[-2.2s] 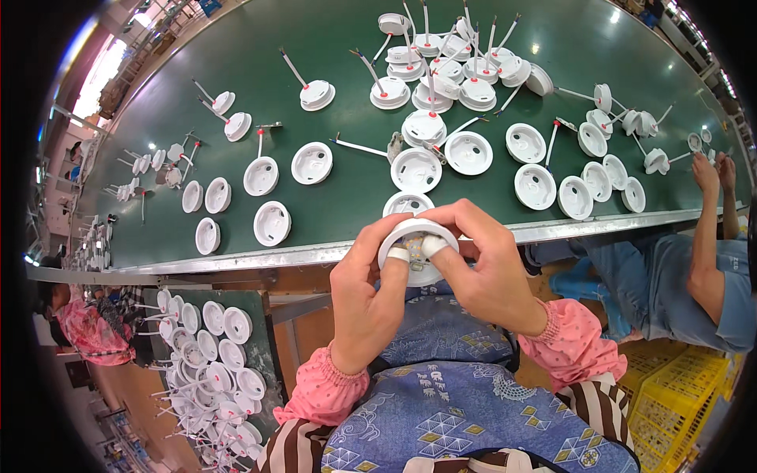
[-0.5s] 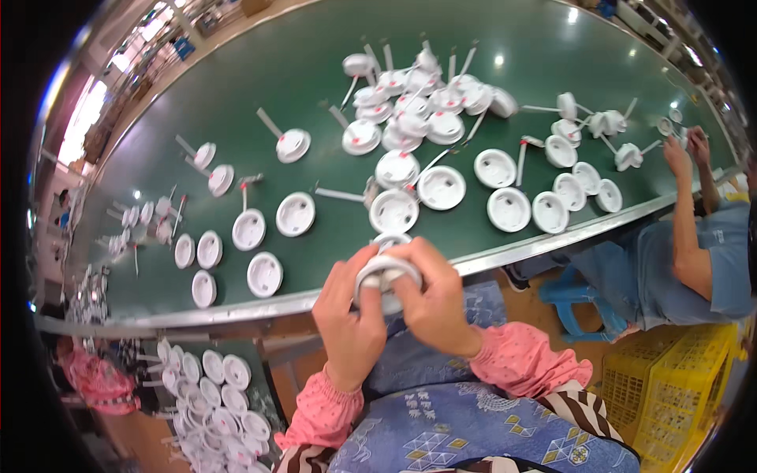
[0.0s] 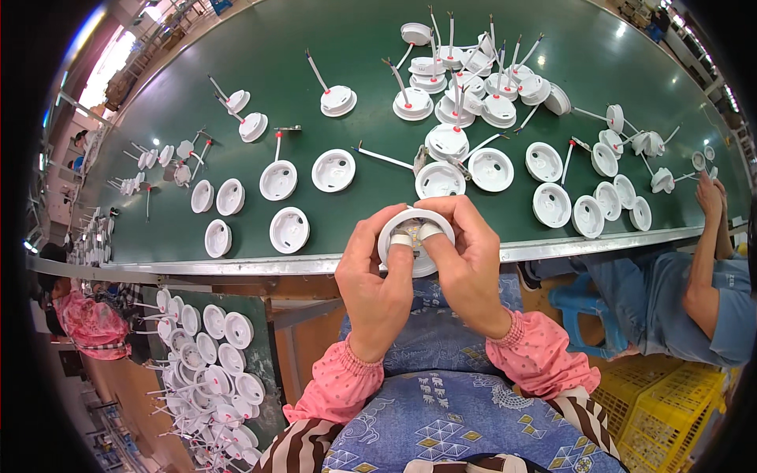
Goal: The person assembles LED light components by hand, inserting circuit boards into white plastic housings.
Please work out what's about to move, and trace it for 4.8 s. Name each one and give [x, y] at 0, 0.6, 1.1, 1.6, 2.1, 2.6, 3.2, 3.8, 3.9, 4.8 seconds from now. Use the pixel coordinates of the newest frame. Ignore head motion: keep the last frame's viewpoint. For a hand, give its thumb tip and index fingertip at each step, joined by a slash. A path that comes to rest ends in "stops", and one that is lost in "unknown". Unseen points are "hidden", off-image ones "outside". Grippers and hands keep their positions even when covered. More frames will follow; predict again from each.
white housing with LED board and wire: [416, 241] [402, 242] [398, 245] [241, 273] [164, 229] [166, 205] stops
LED board with white wire and red grommet: [580, 144] [580, 144] [580, 144] [580, 144] [580, 144] [576, 143] [578, 146] [500, 266] [425, 255] [438, 302]
left hand: [399, 242]/[400, 210] [391, 240]/[392, 213] [389, 240]/[389, 211] [232, 266]/[228, 231] [156, 228]/[155, 217] [309, 187]/[335, 134] [534, 163]/[528, 149] [463, 274]/[466, 263] [431, 266]/[434, 248] [426, 321]/[432, 302]
right hand: [429, 232]/[420, 212] [417, 230]/[410, 215] [417, 228]/[408, 213] [397, 269]/[375, 232] [500, 268]/[494, 244] [582, 151]/[568, 129] [573, 167]/[579, 138] [506, 301]/[519, 228] [572, 260]/[585, 218] [629, 183]/[632, 168]

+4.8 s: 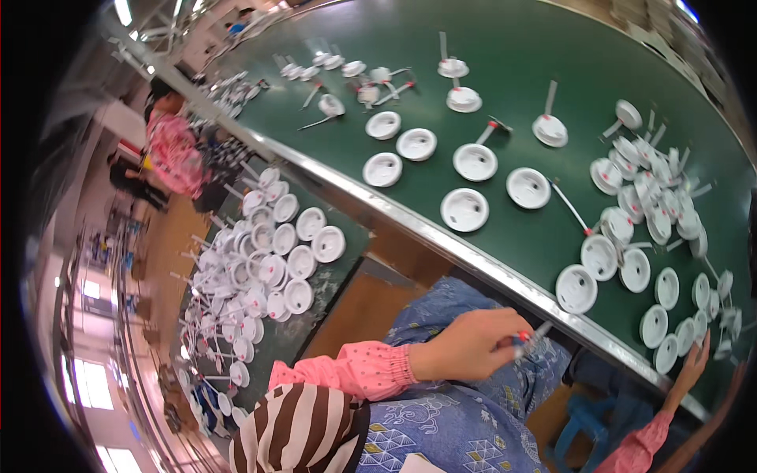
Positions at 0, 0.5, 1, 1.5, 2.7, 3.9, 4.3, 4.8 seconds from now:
LED board with white wire and red grommet: [535, 339] [466, 274] [477, 286] [520, 290] [552, 301] [568, 300] stops
round white plastic housing: [685, 336] [680, 312] [643, 265] [584, 215] [552, 195] stops
bunch of round white plastic housings: hidden hidden [595, 274] [539, 239] [503, 203] [499, 205] [500, 205] [505, 195]
round white plastic housing: hidden hidden hidden [605, 200] [574, 165] stops
round white plastic housing: [635, 270] [635, 270] [626, 233] [579, 180] [537, 161] stops
round white plastic housing: [667, 287] [667, 287] [648, 231] hidden [549, 137] stops
LED board with white wire and red grommet: hidden hidden [588, 216] [550, 167] [525, 121] stops
white housing with LED board and wire: [616, 226] [616, 226] [606, 198] [549, 113] stops
left hand: [513, 349]/[529, 336] [446, 299]/[455, 289] [457, 310]/[464, 307] [504, 316]/[513, 309] [465, 241]/[480, 228] [479, 211]/[505, 215] [478, 211]/[504, 215] [479, 198]/[506, 201]
right hand: [699, 343]/[708, 331] [696, 319]/[704, 306] [654, 263]/[670, 256] [595, 226]/[616, 212] [536, 325]/[543, 277] [557, 317]/[569, 274] stops

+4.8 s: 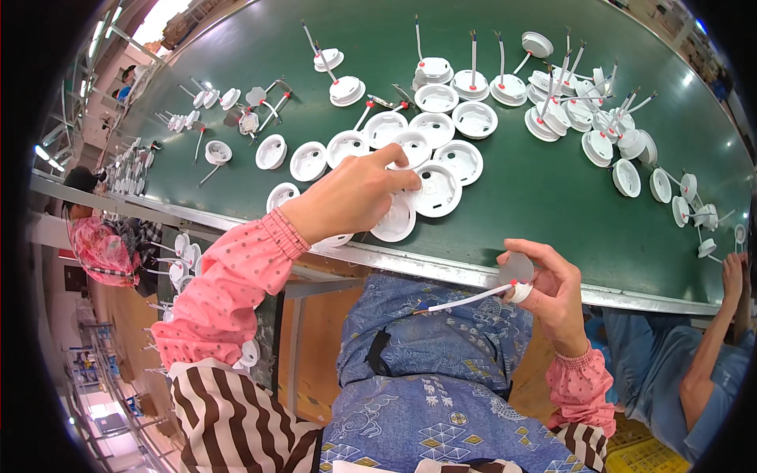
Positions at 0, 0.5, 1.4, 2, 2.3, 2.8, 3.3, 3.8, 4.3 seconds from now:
LED board with white wire and red grommet: [516, 268] [503, 272] [385, 333] [389, 331] [418, 330] [588, 272] [630, 248] [657, 229] [657, 229]
bunch of round white plastic housings: [403, 184] [191, 283] [259, 395] [242, 393] stops
round white plastic housing: [626, 179] [626, 179] [626, 179] [626, 179] [626, 179] [626, 179] [603, 183] [475, 258] [187, 264]
round white plastic housing: [660, 186] [660, 186] [660, 186] [660, 186] [660, 186] [660, 186] [660, 186] [676, 174] [270, 283]
left hand: [378, 198]/[408, 189] [188, 313]/[192, 285] [258, 409]/[256, 395] [230, 417]/[216, 394] [399, 350]/[406, 329] [549, 252]/[564, 229] [597, 206]/[613, 172] [484, 294]/[490, 222] [207, 268]/[187, 246]
right hand: [506, 292]/[508, 243] [503, 287]/[495, 237] [395, 349]/[387, 282] [396, 356]/[379, 302] [413, 356]/[406, 308] [573, 281]/[576, 253] [637, 204]/[657, 186] [668, 170]/[681, 155] [298, 299]/[261, 255]

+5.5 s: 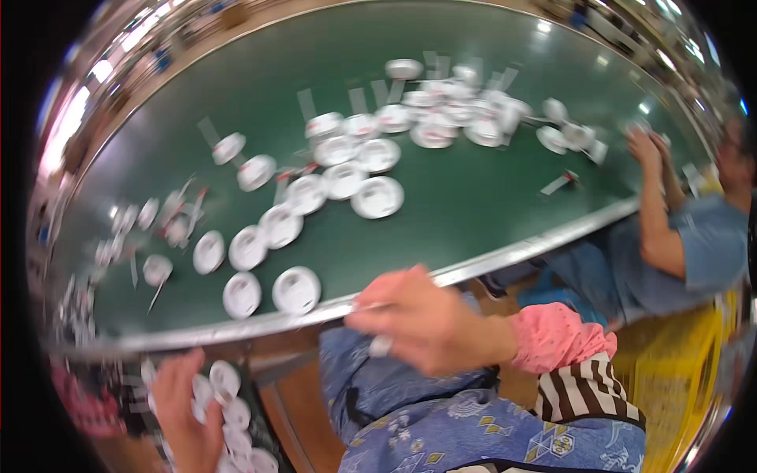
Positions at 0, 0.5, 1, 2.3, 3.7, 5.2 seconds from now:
LED board with white wire and red grommet: [571, 177] [582, 185] [534, 243] [474, 306] [462, 264] [408, 277]
round white plastic housing: [377, 197] [377, 197] [377, 197] [377, 197] [389, 258] [398, 278]
left hand: [215, 401]/[200, 360] [454, 318]/[466, 295] [523, 239]/[524, 233] [381, 311]/[389, 304] [391, 289]/[375, 234] [409, 313]/[387, 247]
right hand: [399, 335]/[371, 315] [577, 203]/[572, 167] [536, 257]/[528, 208] [475, 331]/[464, 284] [463, 288]/[456, 242] [422, 299]/[419, 242]

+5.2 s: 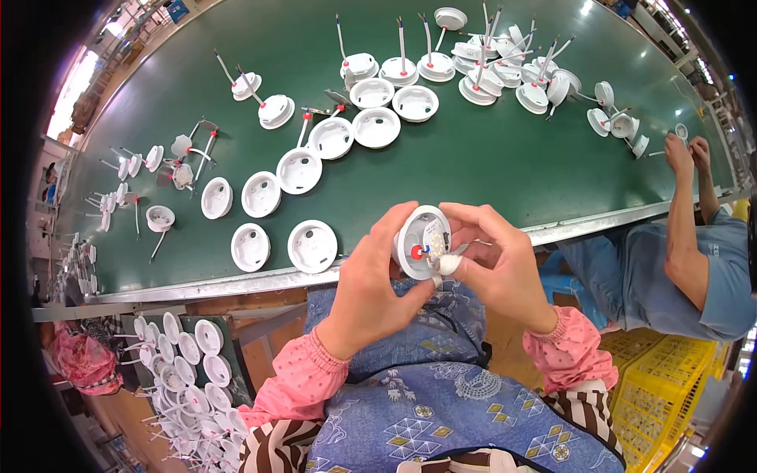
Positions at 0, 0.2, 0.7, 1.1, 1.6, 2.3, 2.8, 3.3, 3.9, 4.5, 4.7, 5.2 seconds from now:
LED board with white wire and red grommet: [434, 242] [427, 243] [434, 262] [423, 274] hidden hidden [433, 311] [430, 316] [416, 314] [410, 319] [402, 320] [358, 317]
round white plastic housing: [422, 242] [411, 239] [411, 248] [414, 265] [417, 271] [405, 291] [408, 320] [399, 322] [386, 321] [378, 318] [369, 324] [334, 314]
left hand: [428, 281]/[412, 206] [417, 274]/[401, 206] [417, 285]/[403, 216] [419, 302]/[412, 224] [407, 309]/[414, 231] [377, 293]/[384, 258] [389, 333]/[397, 324] [386, 335]/[395, 335] [375, 330]/[386, 324] [370, 336]/[380, 332] [360, 330]/[372, 324] [344, 340]/[327, 275]
right hand: [446, 268]/[449, 203] [433, 264]/[431, 210] [435, 268]/[441, 240] [442, 280]/[420, 266] [421, 304]/[418, 284] [390, 321]/[383, 276] [427, 349]/[401, 292] [420, 349]/[396, 295] [398, 354]/[389, 294] [389, 348]/[377, 295] [386, 350]/[372, 295] [359, 337]/[331, 268]

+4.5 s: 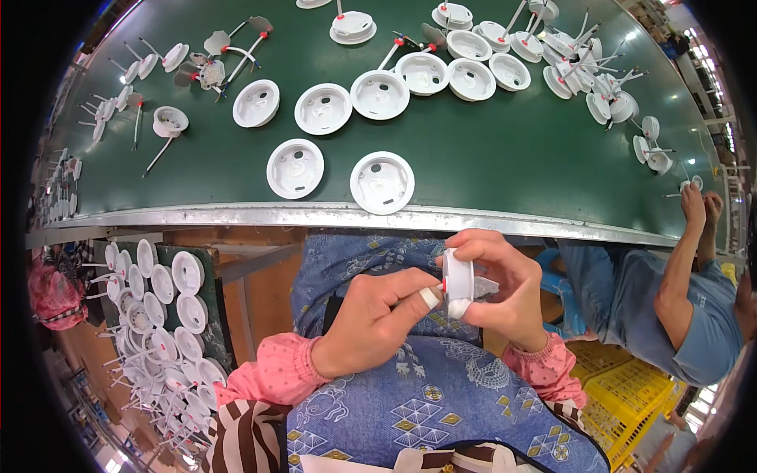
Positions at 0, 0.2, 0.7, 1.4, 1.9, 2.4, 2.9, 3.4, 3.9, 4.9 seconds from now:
LED board with white wire and red grommet: [483, 287] [477, 287] [450, 280] [408, 254] [400, 250] [395, 252] [392, 256] [399, 237] [390, 264] [387, 245]
round white plastic housing: [459, 283] [450, 288] [440, 272] [409, 249] [400, 253] [394, 257] [391, 263] [400, 242] [392, 270] [386, 254]
left hand: [435, 300]/[439, 295] [429, 292]/[438, 286] [425, 305]/[422, 227] [400, 284]/[379, 211] [386, 260]/[376, 217] [381, 261]/[377, 223] [381, 258]/[380, 228] [371, 261]/[362, 211] [374, 268]/[381, 229] [368, 242]/[378, 209]
right hand: [454, 314]/[455, 257] [452, 317]/[445, 255] [430, 301]/[443, 221] [435, 262]/[443, 254] [428, 257]/[442, 251] [408, 255]/[408, 235] [406, 257]/[410, 244] [412, 243]/[420, 228] [397, 261]/[399, 244] [398, 248]/[403, 233]

